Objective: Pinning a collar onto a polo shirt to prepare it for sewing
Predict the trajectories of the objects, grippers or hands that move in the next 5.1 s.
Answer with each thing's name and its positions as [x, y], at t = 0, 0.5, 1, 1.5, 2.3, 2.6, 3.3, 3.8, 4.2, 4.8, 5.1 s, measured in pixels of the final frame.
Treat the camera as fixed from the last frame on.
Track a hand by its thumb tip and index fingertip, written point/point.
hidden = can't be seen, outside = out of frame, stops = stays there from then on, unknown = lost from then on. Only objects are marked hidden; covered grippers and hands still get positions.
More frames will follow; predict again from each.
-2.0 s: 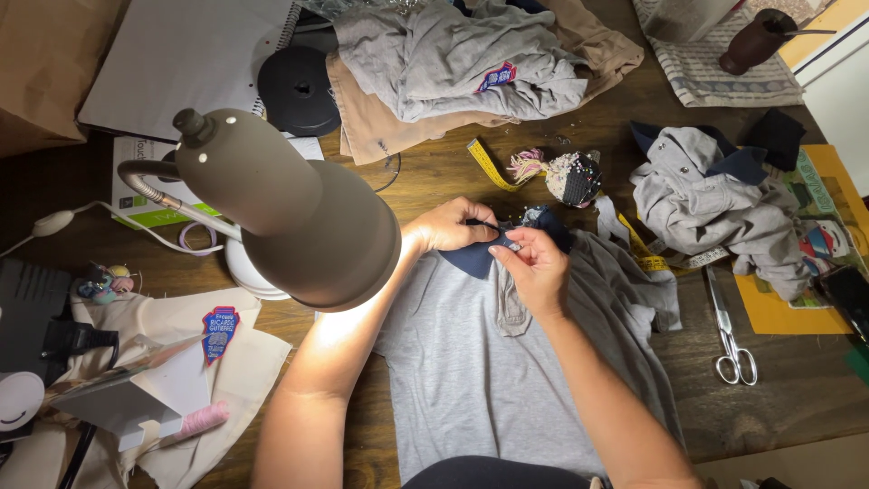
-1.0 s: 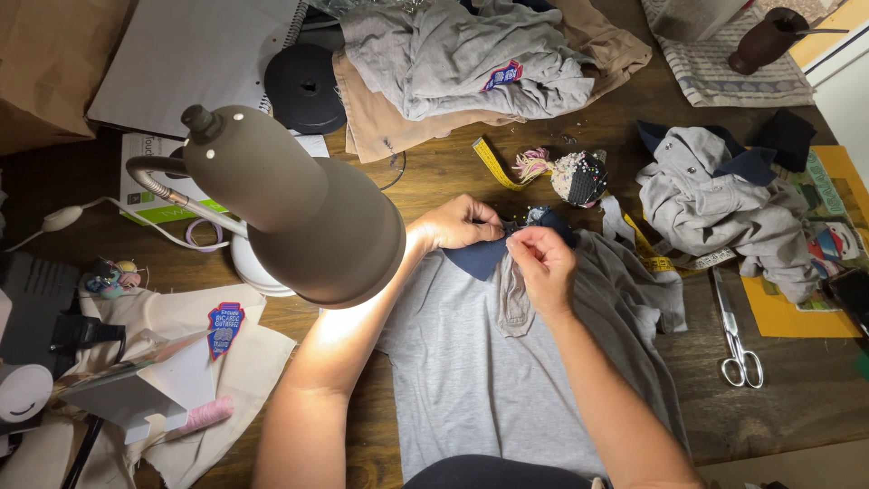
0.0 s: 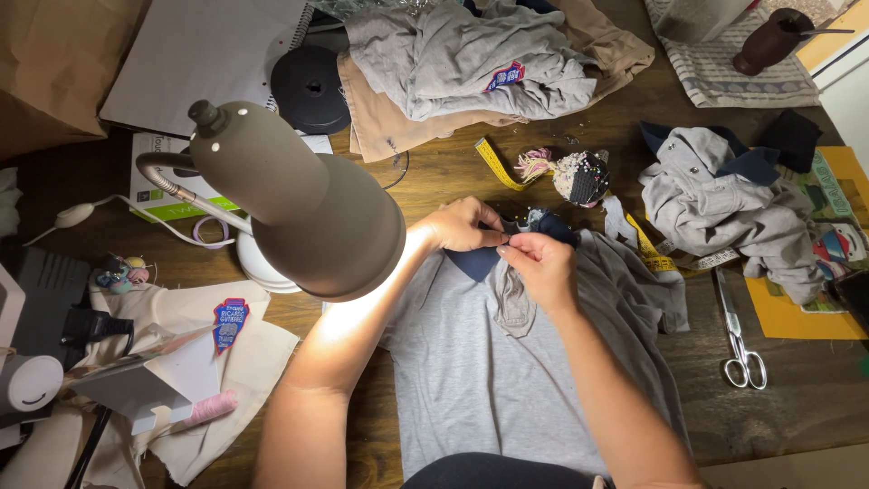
light grey polo shirt with pinned navy collar: [506, 346] [506, 343] [507, 341] [510, 339] [509, 342] [509, 347] [528, 344] [516, 338] stops
grey polo shirt with sewn navy collar and badge: [724, 206] [724, 206] [724, 206] [724, 206] [724, 206] [724, 206] [724, 206] [713, 196] [728, 212] [722, 225] [718, 227]
left hand: [507, 240]/[507, 237] [464, 199]/[449, 181] [458, 194]/[454, 201] [457, 205]/[456, 210] [442, 197]/[436, 204] [444, 216]/[432, 203] [533, 315]/[518, 255] [570, 385]/[561, 323] [572, 358]/[573, 324] [655, 281]/[657, 267] [639, 279]/[641, 262]
right hand: [502, 248]/[509, 239] [502, 247]/[506, 238] [503, 254]/[510, 242] [505, 259]/[504, 253] [490, 284]/[494, 274] [513, 270]/[521, 243] [586, 273]/[583, 261] [758, 152]/[780, 158] [758, 258]/[767, 238] [700, 271]/[720, 257] [688, 281]/[714, 265]

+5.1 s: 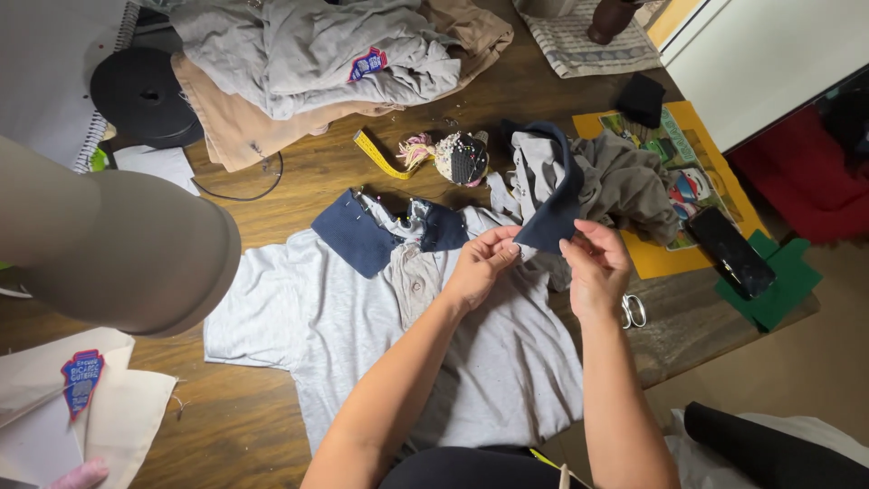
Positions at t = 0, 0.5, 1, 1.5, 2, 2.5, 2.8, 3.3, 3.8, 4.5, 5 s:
grey polo shirt with sewn navy collar and badge: [584, 187] [578, 201] [823, 209] [517, 306] [510, 305] [510, 301] [499, 314] [506, 300] [507, 298] [501, 296] [499, 297]
left hand: [520, 246]/[521, 230] [558, 252]/[573, 229] [646, 234]/[621, 218] [407, 321]/[395, 317] [376, 329]/[371, 328] [345, 382]/[333, 387] [333, 378]/[318, 377] [452, 350]/[434, 351] [458, 327]/[450, 323] [430, 316]/[444, 319] [422, 318]/[438, 314]
right hand: [562, 241]/[580, 222] [614, 202]/[625, 167] outside [521, 237]/[528, 228] [579, 259]/[598, 265] [526, 379]/[504, 385] [523, 344]/[522, 332] [509, 307]/[505, 300] [508, 277]/[505, 283] [497, 275]/[498, 282] [496, 279]/[497, 283]

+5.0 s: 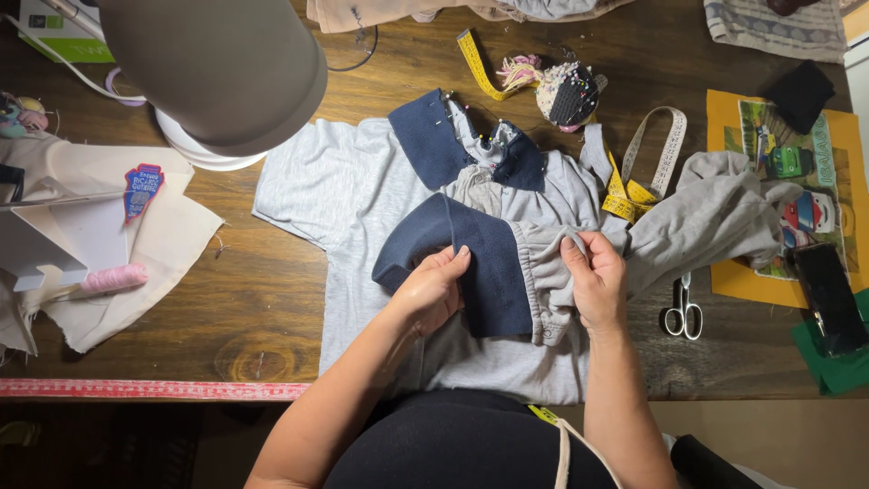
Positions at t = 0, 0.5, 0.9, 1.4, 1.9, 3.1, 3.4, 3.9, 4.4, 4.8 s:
grey polo shirt with sewn navy collar and badge: [554, 258] [550, 254] [552, 279] hidden [519, 353] [490, 337] [480, 337] [465, 333] [460, 334] [459, 341]
left hand: [472, 249]/[488, 251] [481, 248]/[483, 246] [432, 287]/[413, 240] unknown
right hand: [565, 235]/[563, 240] [509, 351]/[558, 242] [645, 255]/[658, 248] unknown

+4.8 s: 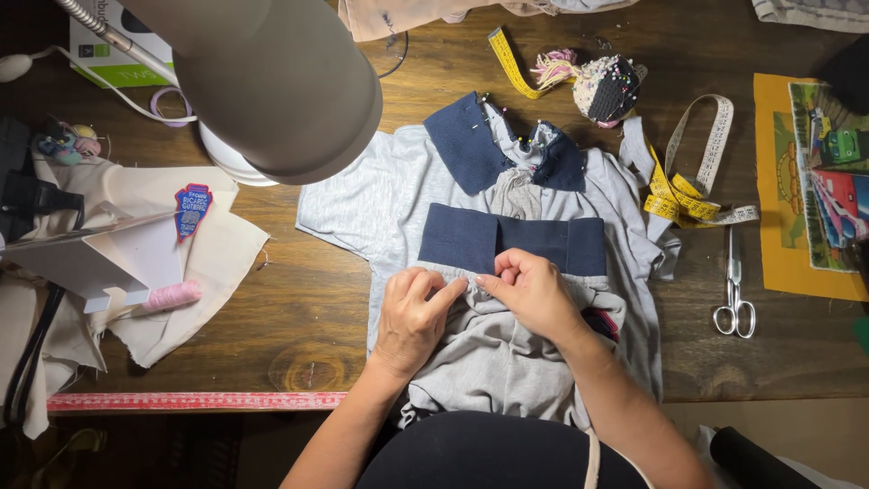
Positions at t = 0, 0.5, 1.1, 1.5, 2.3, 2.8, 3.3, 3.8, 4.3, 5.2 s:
light grey polo shirt with pinned navy collar: [505, 205] [505, 205] [505, 205] [505, 205] [510, 199] [510, 204] [514, 202] [516, 198] [516, 191] [508, 192]
grey polo shirt with sewn navy collar and badge: [496, 346] [495, 344] [518, 340] [508, 342] [499, 319] stops
left hand: [448, 287]/[463, 283] [459, 295]/[470, 279] [494, 316]/[495, 280] [493, 315]/[496, 288] [468, 77]/[426, 121] [467, 125]/[451, 103] [465, 119]/[462, 92] [456, 67]/[474, 57] [487, 149]/[493, 135] [465, 131]/[466, 125]
right hand: [486, 277]/[494, 275] [492, 283]/[509, 261] [574, 299]/[582, 282] [530, 295]/[539, 282] [547, 119]/[563, 144] [550, 146]/[561, 132] [566, 97]/[575, 82] [579, 82]/[578, 65] [552, 124]/[544, 116] [567, 206]/[564, 208]

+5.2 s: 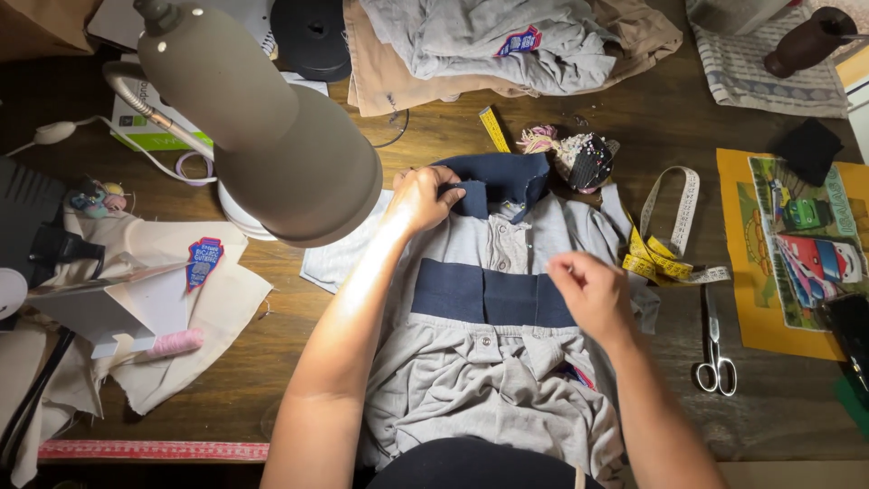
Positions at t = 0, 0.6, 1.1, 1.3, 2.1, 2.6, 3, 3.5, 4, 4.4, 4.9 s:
grey polo shirt with sewn navy collar and badge: [489, 369] [508, 373] [501, 387] [503, 386] [502, 384] [496, 380] [494, 380] [486, 380] [508, 394] [508, 397] [509, 403]
left hand: [460, 194]/[461, 189] [476, 321]/[476, 291] [474, 339]/[476, 332] [476, 336]/[475, 336] [492, 363]/[488, 349] [540, 472]/[521, 465] [539, 459]/[516, 415] [526, 452]/[502, 440] [495, 398]/[487, 370] [494, 400]/[483, 378] [491, 395]/[484, 367]
right hand: [553, 264]/[551, 265] [565, 322]/[570, 313] [545, 352]/[544, 342] [545, 352]/[544, 339] [523, 380]/[539, 360] [541, 354]/[533, 324] [562, 340]/[554, 341] [492, 352]/[493, 345] [502, 355]/[495, 356] [502, 349]/[496, 352] [494, 337]/[501, 336]

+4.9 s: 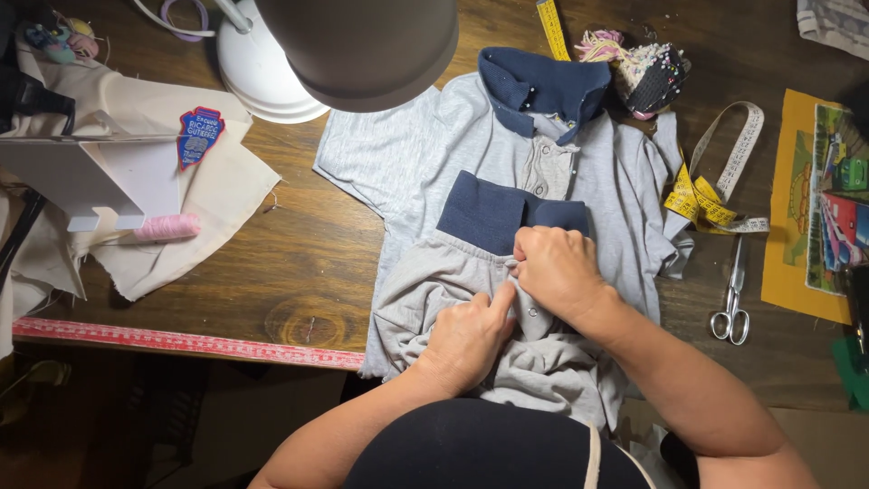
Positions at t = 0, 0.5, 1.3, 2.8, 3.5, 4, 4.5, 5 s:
grey polo shirt with sewn navy collar and badge: [523, 330] [524, 330] [520, 323] [520, 312] [527, 316] [536, 312] stops
left hand: [509, 320]/[507, 291] [507, 319]/[503, 313] [509, 291]/[497, 292] [516, 263]/[529, 257] [534, 291]/[536, 257] [520, 304]/[527, 276] [517, 301]/[523, 277] [513, 127]/[524, 104]
right hand: [519, 263]/[527, 262] [522, 269]/[522, 268] [532, 275]/[525, 275] [523, 338]/[525, 319] [489, 388]/[490, 392] unknown

